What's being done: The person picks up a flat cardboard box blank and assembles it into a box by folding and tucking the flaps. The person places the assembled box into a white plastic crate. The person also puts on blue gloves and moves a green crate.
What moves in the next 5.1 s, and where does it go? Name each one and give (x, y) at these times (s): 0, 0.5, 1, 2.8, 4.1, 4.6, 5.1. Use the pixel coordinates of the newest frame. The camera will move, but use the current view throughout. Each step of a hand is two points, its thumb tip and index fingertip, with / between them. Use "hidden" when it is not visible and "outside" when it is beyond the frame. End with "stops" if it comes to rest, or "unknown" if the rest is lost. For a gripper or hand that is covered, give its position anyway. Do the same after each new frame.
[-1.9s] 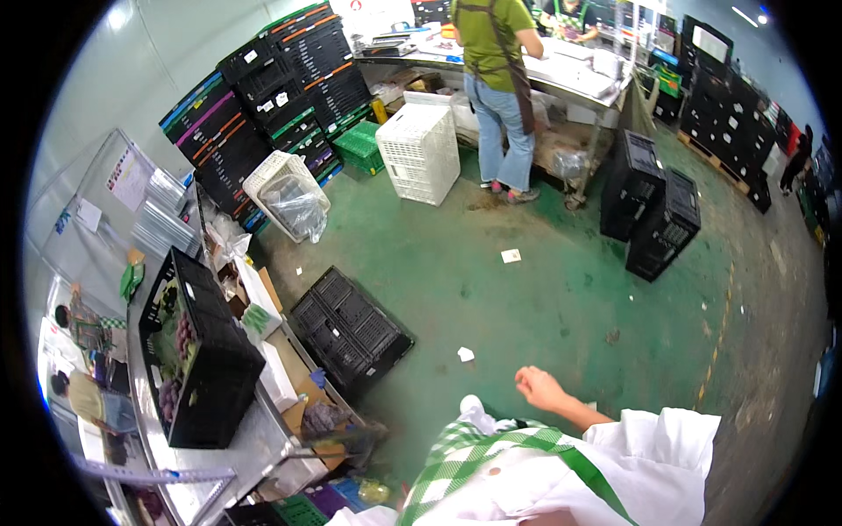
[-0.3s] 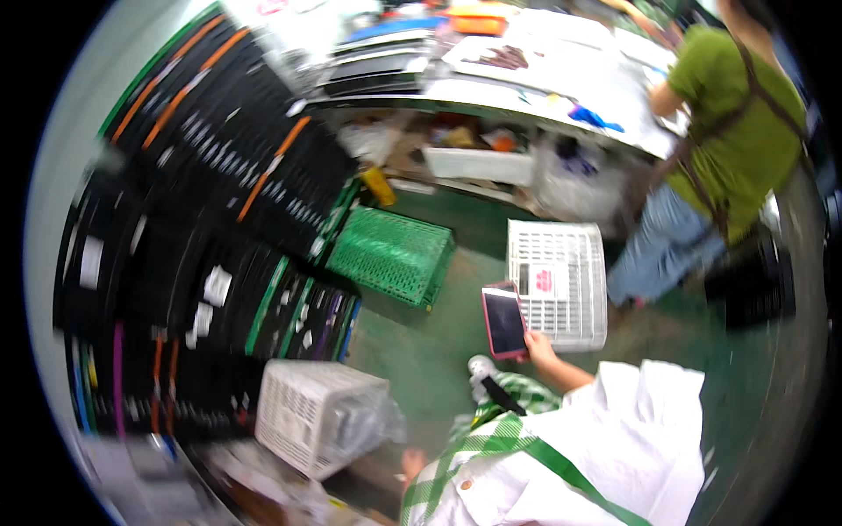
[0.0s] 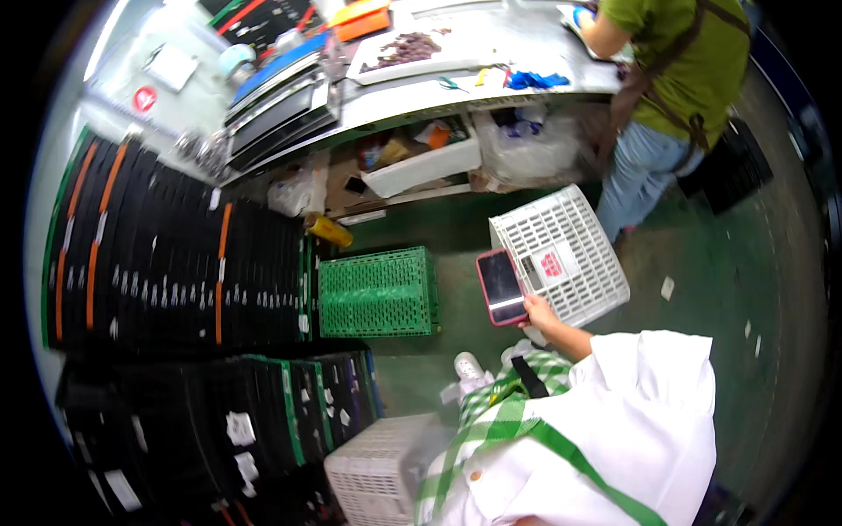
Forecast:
smartphone in pink case: (501, 287) (475, 191) hidden hidden (459, 134) stops
green plastic crate: (376, 293) (376, 293) (376, 293) (376, 293) (356, 303) (339, 308) (345, 307)
left hand: (441, 472)/(438, 472) (340, 278)/(336, 274) (392, 291)/(391, 291) (290, 269)/(273, 255) (365, 356)/(371, 359) (331, 362)/(338, 365) (348, 359)/(355, 366)
right hand: (521, 299)/(513, 304) (493, 222)/(488, 226) (464, 175)/(467, 175) (435, 317)/(437, 318) (380, 287)/(389, 271) (345, 319)/(356, 307) (360, 315)/(372, 302)

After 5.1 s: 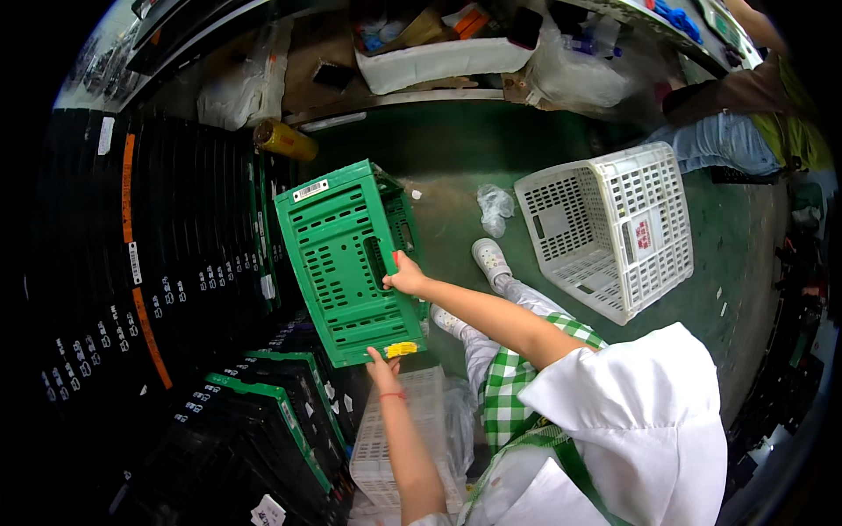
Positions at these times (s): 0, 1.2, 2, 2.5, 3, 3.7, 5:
green plastic crate: (350, 263) (351, 258) (351, 258) (351, 258) (351, 258) (351, 258) (383, 254)
left hand: (369, 345)/(375, 347) (415, 349)/(412, 349) (494, 433)/(498, 433) (431, 415)/(433, 414) (410, 418)/(417, 423) (405, 408)/(404, 408) (448, 448)/(446, 438)
right hand: (383, 280)/(394, 254) (604, 319)/(610, 307) (496, 254)/(493, 254) (560, 261)/(561, 263) (545, 311)/(539, 309) (536, 313)/(531, 313) (377, 200)/(380, 195)

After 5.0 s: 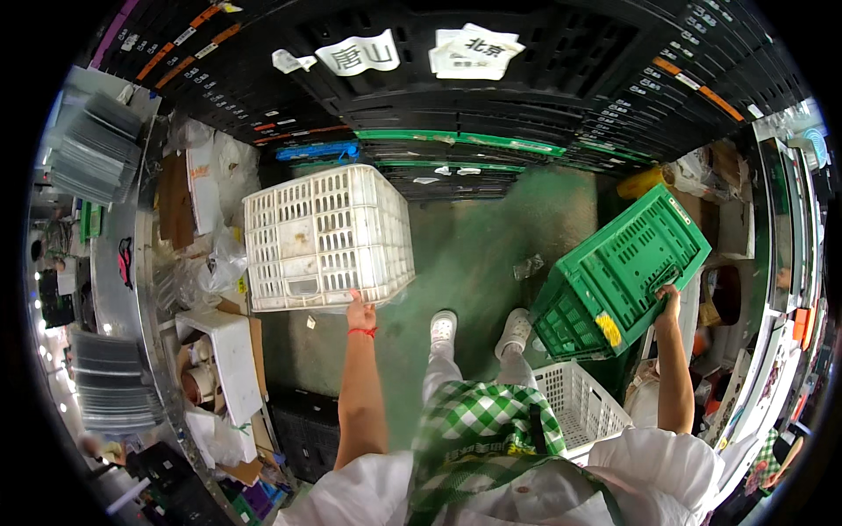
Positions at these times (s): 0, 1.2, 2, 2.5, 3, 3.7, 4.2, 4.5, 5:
green plastic crate: (621, 276) (656, 277) (443, 296) (410, 286) stops
white crate with plastic bag: (326, 237) (448, 273) hidden hidden hidden hidden hidden hidden (461, 256)
left hand: (349, 289)/(361, 287) (494, 334)/(499, 334) (352, 389)/(351, 384) (372, 416)/(370, 414) (332, 432)/(334, 430) (188, 448)/(192, 448) (139, 437)/(141, 426) (137, 406)/(140, 399) (118, 376)/(123, 370)
right hand: (664, 286)/(666, 288) (698, 301)/(700, 302) (310, 327)/(327, 282) (316, 318)/(309, 291) (313, 389)/(305, 375) (178, 411)/(180, 407) (145, 372)/(158, 369) (152, 361)/(166, 361) (141, 362)/(156, 363)

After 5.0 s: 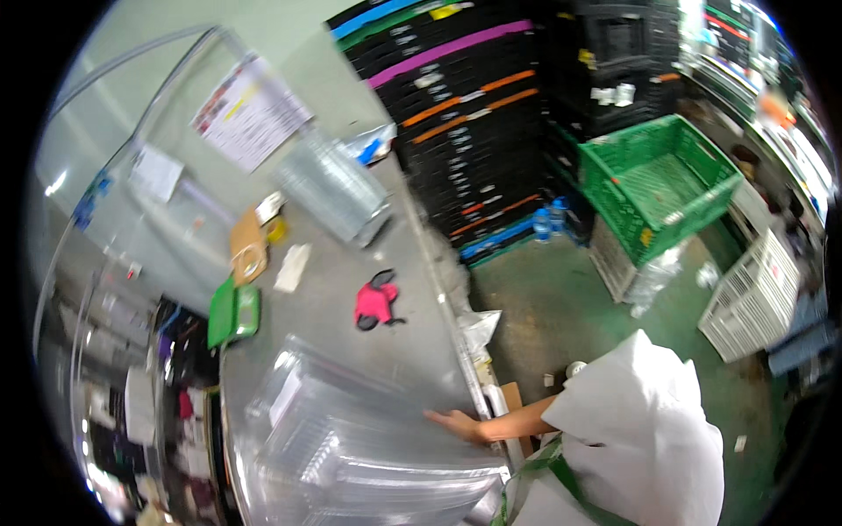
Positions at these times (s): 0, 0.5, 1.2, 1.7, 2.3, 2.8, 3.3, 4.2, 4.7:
stack of clear plastic containers: (362, 447) (467, 311) (520, 306) (361, 463) (422, 408) hidden hidden hidden hidden
left hand: (368, 451)/(376, 444) (485, 336)/(486, 334) (456, 377)/(458, 368) (371, 492)/(375, 485) (441, 406)/(438, 398) (752, 240)/(748, 240) (753, 180)/(754, 182) (794, 178)/(793, 176) (796, 164)/(795, 163)
right hand: (427, 415)/(437, 426) (533, 315)/(522, 335) (566, 280)/(550, 300) (434, 403)/(437, 415) (556, 351)/(551, 338) (754, 319)/(750, 320) (769, 273)/(765, 274) (794, 238)/(792, 238) (791, 219)/(790, 221)

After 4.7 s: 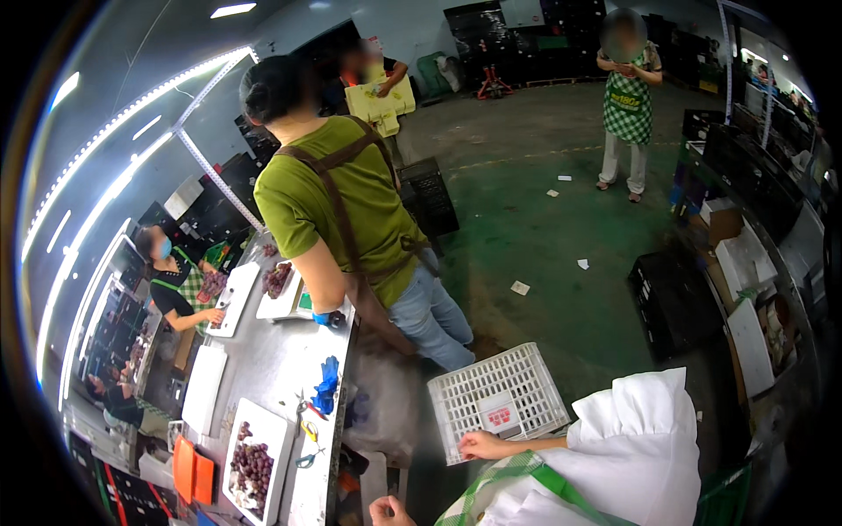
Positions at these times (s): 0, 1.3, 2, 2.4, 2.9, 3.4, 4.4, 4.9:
pair of blue gloves: (326, 385) (326, 385) (326, 385) (326, 385) (325, 405) (493, 402) (618, 209) (570, 181)
left hand: (391, 496)/(391, 500) (436, 465)/(432, 470) (424, 481)/(419, 486) (411, 522)/(411, 525) (391, 493)/(383, 492) (481, 412)/(478, 406) (624, 232)/(610, 218) (568, 195)/(560, 184)
right hand: (460, 450)/(458, 449) (498, 432)/(497, 432) (470, 437)/(468, 437) (343, 401)/(331, 384) (339, 402)/(337, 399) (499, 394)/(499, 386) (640, 226)/(648, 224) (576, 182)/(581, 176)

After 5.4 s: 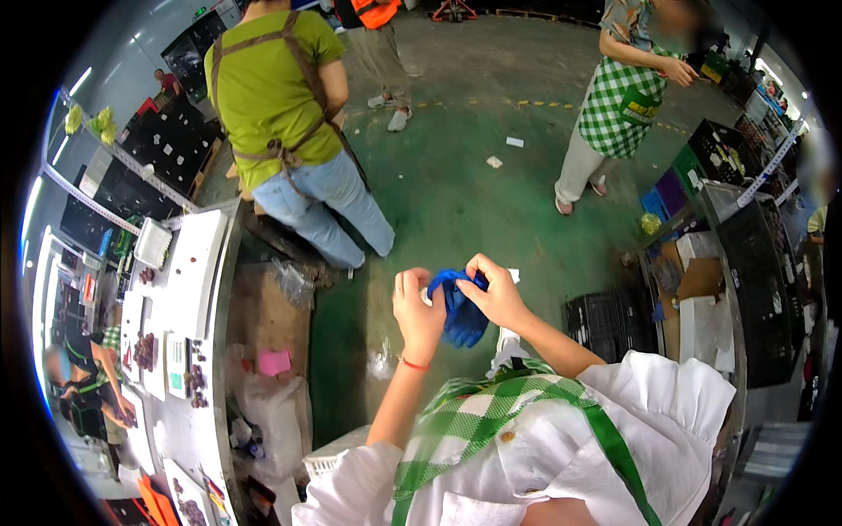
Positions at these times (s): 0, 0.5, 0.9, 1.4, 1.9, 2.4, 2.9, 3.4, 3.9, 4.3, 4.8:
pair of blue gloves: (458, 305) (512, 175) (464, 102) (442, 44) (447, 40) (428, 42) (413, 39) (409, 43) (418, 59) (409, 64) (421, 41)
left hand: (437, 283)/(432, 278) (494, 188)/(500, 191) (461, 105)/(465, 100) (437, 39)/(438, 36) (443, 39)/(440, 36) (420, 38)/(423, 38) (403, 35)/(407, 33) (407, 41)/(394, 42) (399, 55)/(399, 63) (381, 65)/(385, 78) (402, 36)/(399, 39)
right hand: (462, 282)/(474, 277) (501, 175)/(504, 172) (469, 109)/(474, 105) (450, 63)/(452, 59) (452, 47)/(452, 44) (437, 46)/(438, 45) (423, 45)/(423, 44) (421, 48)/(421, 47) (421, 50)/(422, 48) (419, 49)/(420, 46) (418, 33)/(415, 32)

